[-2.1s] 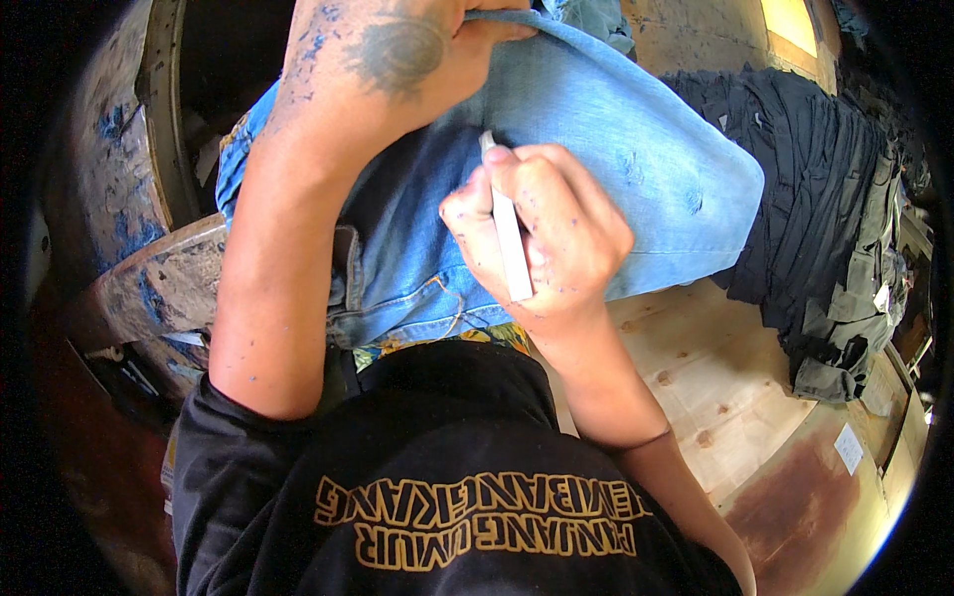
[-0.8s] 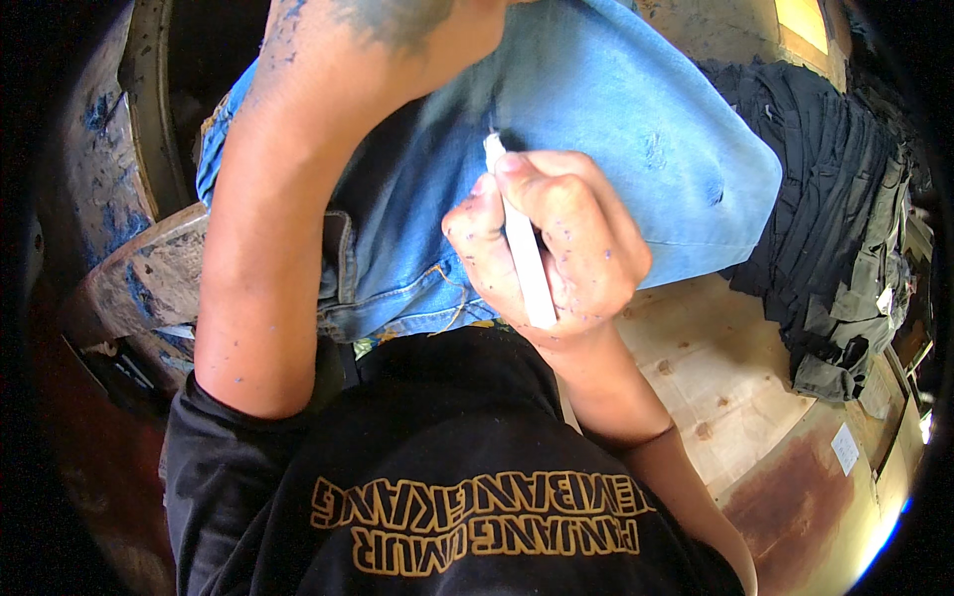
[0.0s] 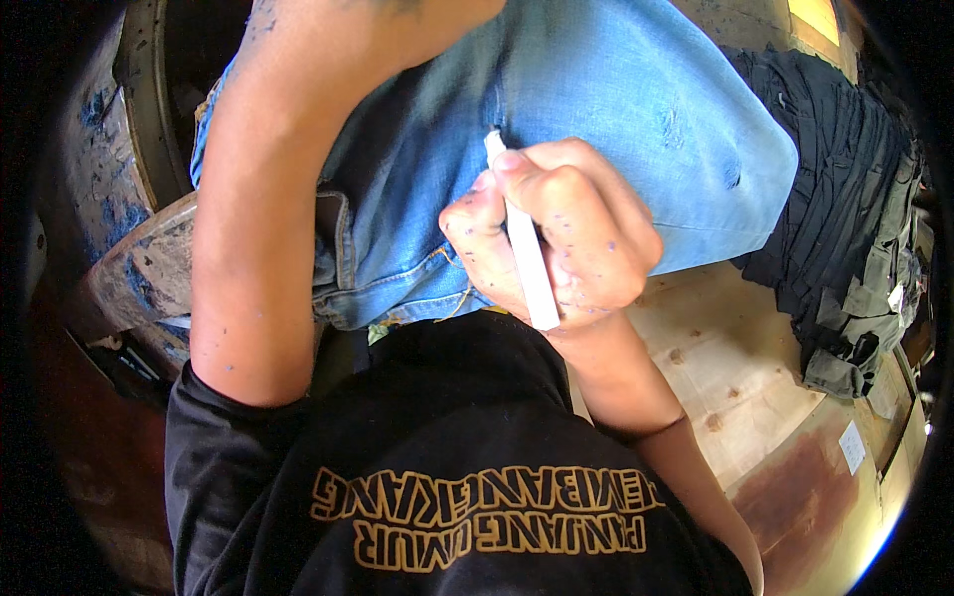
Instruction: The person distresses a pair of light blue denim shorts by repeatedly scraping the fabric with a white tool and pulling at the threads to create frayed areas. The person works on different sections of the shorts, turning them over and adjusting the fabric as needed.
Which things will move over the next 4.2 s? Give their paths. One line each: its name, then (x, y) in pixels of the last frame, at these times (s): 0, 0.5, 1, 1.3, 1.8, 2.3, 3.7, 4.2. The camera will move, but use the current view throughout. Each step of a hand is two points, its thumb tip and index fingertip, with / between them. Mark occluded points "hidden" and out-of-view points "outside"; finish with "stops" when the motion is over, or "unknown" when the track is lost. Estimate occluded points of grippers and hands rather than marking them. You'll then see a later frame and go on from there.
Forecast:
white scraping tool: (523, 235) (643, 309) (575, 262) (656, 285) (685, 304) (685, 327) hidden hidden
light blue denim shorts: (537, 134) (519, 228) (592, 233) (640, 278) (675, 266) (620, 354) (710, 292) (686, 288)
left hand: outside (491, 42)/outside (413, 234)/(421, 217) (393, 300)/(400, 297) (551, 298)/(508, 247) (327, 372)/(223, 317) (559, 388)/(530, 263) (507, 404)/(459, 263)
right hand: (459, 179)/(491, 162) (713, 265)/(581, 221) (573, 229)/(585, 215) (622, 260)/(648, 251) (648, 285)/(664, 273) (659, 328)/(663, 296) (632, 400)/(612, 392) (619, 387)/(596, 390)

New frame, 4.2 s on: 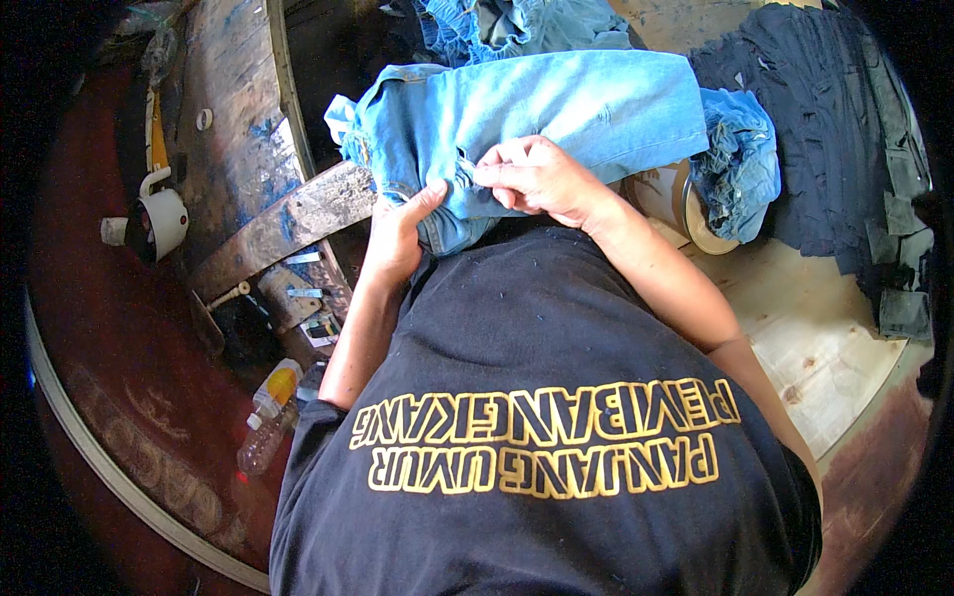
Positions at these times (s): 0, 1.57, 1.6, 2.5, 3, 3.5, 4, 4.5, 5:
light blue denim shorts: (514, 137) (540, 121) (540, 122) (545, 119) (542, 118) (537, 119) (516, 133) (479, 151) (468, 160)
left hand: (439, 186)/(433, 158) (528, 136)/(516, 124) (533, 135)/(520, 122) (519, 117)/(512, 114) (494, 117)/(493, 113) (493, 117)/(492, 113) (536, 110)/(536, 105) (468, 136)/(465, 131) (460, 151)/(458, 181)
right hand: (481, 172)/(484, 186) (568, 101)/(561, 93) (567, 100)/(561, 92) (575, 103)/(569, 91) (547, 115)/(546, 114) (532, 113)/(535, 125) (576, 108)/(567, 103) (533, 119)/(530, 114) (500, 159)/(501, 168)

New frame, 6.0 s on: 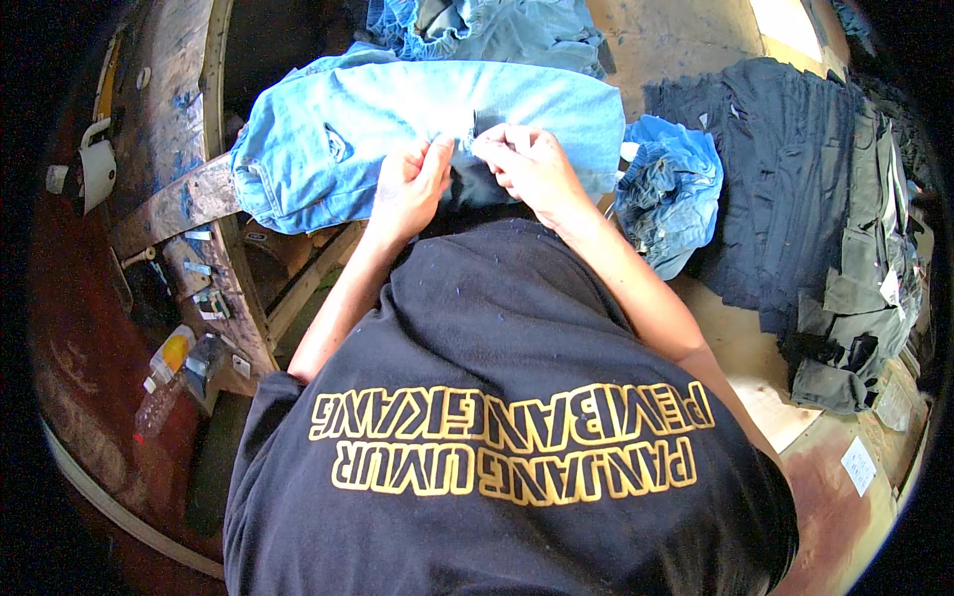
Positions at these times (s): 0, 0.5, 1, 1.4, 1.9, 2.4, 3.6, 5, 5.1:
light blue denim shorts: (432, 137) (426, 142) (416, 142) (412, 142) (412, 142) (412, 144) (409, 146) (372, 140) (373, 140)
left hand: (447, 141)/(444, 178) (412, 154)/(396, 126) (423, 156)/(411, 141) (414, 135)/(413, 144) (409, 149)/(408, 160) (409, 154)/(408, 163) (408, 154)/(408, 166) (363, 139)/(361, 170) (374, 134)/(369, 164)
right hand: (481, 143)/(479, 149) (449, 127)/(441, 111) (446, 123)/(443, 118) (444, 120)/(443, 116) (415, 136)/(425, 150) (416, 135)/(425, 150) (421, 134)/(428, 148) (404, 129)/(415, 146) (395, 137)/(409, 151)

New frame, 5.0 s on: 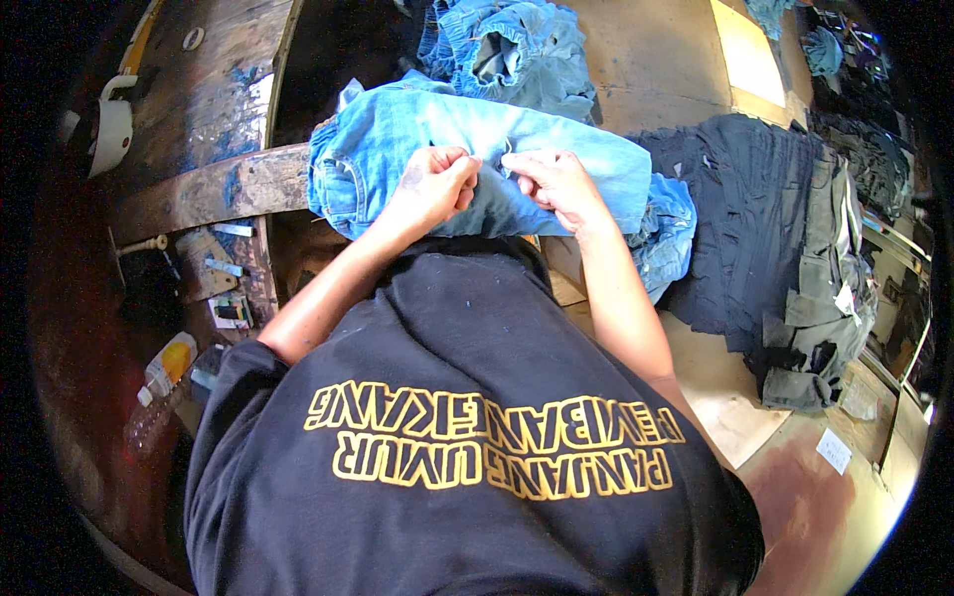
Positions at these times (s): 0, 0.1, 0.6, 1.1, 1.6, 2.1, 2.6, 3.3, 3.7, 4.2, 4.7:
white scraping tool: hidden hidden hidden hidden (461, 223) (515, 213) (531, 216) (529, 201) (526, 196) (521, 187) (619, 182)
light blue denim shorts: (480, 164) (477, 165) (480, 165) (499, 160) (497, 148) (487, 155) (488, 150) (490, 147) (535, 146) (567, 155) (516, 151)
left hand: (477, 162)/(470, 189) (480, 159)/(471, 185) (452, 146)/(438, 174) (333, 164)/(338, 160) (389, 93)/(413, 88) (373, 119)/(399, 114) (387, 115)/(412, 114) (380, 119)/(406, 116) (391, 120)/(417, 121) (439, 102)/(462, 107) (447, 113)/(469, 119)
right hand: (507, 160)/(514, 176) (498, 165)/(508, 180) (525, 161)/(519, 166) (345, 199)/(352, 170) (416, 232)/(425, 217) (500, 220)/(501, 203) (521, 211)/(519, 202) (527, 203)/(518, 198) (394, 213)/(398, 168) (528, 211)/(491, 191) (627, 176)/(618, 171)

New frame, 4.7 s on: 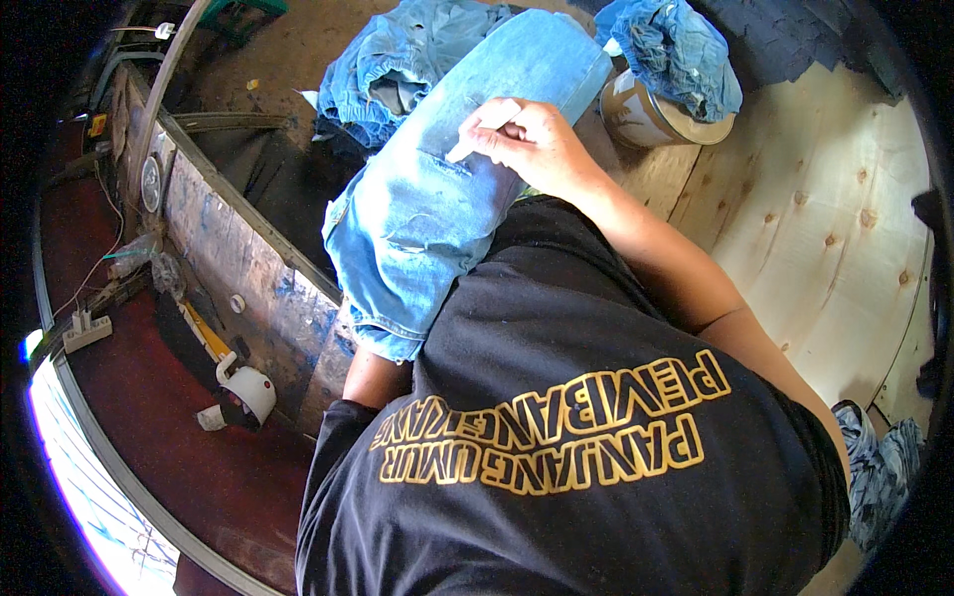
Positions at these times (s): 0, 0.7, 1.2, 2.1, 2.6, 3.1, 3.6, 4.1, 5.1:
white scraping tool: (480, 134) (477, 134) (480, 133) (457, 126) (444, 123) (504, 71) (514, 81) (510, 78) outside
light blue denim shorts: (447, 179) (441, 178) (436, 177) (447, 166) (456, 156) (453, 154) (452, 157) (450, 155) (478, 142)
left hand: (379, 221)/(399, 203) (380, 221)/(402, 203) (380, 222)/(402, 204) (375, 236)/(398, 219) (404, 163)/(431, 150) (418, 137)/(446, 128) (417, 142)/(446, 133) (417, 140)/(445, 131) (331, 202)/(346, 190)
right hand: (475, 125)/(470, 129) (474, 125)/(468, 129) (466, 135)/(461, 135) (389, 306)/(375, 288) (432, 122)/(420, 140) (505, 66)/(493, 69) (517, 73)/(505, 72) (516, 72)/(505, 67) outside

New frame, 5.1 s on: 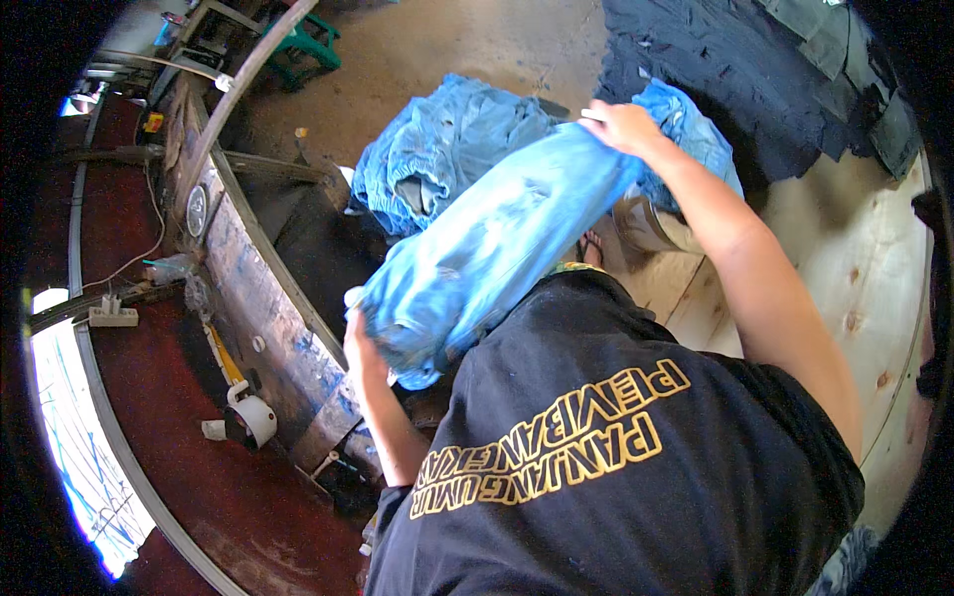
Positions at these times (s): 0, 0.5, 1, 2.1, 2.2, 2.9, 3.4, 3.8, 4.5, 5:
white scraping tool: (592, 115) (680, 144) (728, 167) (608, 154) (614, 165) (456, 233) (537, 248) (520, 223) (522, 226) (531, 234)
light blue denim shorts: (492, 246) (557, 89) (467, 151) stops
light blue denim shorts: (689, 142) (689, 142) (689, 142) (548, 160) (547, 163) (539, 258) (531, 274) (538, 288) stops
left hand: (354, 311)/(367, 300) (527, 20)/(533, 25) (403, 198)/(375, 204) (552, 132)/(546, 131) (555, 144)/(544, 142) (394, 308)/(374, 319) (505, 207)/(495, 207) (499, 197)/(490, 200) stops
right hand: (584, 124)/(593, 117) (747, 8)/(757, 6) (726, 178)/(730, 162) (620, 179)/(620, 147) (625, 193)/(623, 161) (455, 242)/(454, 220) (527, 249)/(525, 238) (508, 224)/(509, 218) (511, 229)/(505, 214) (518, 235)/(512, 221)

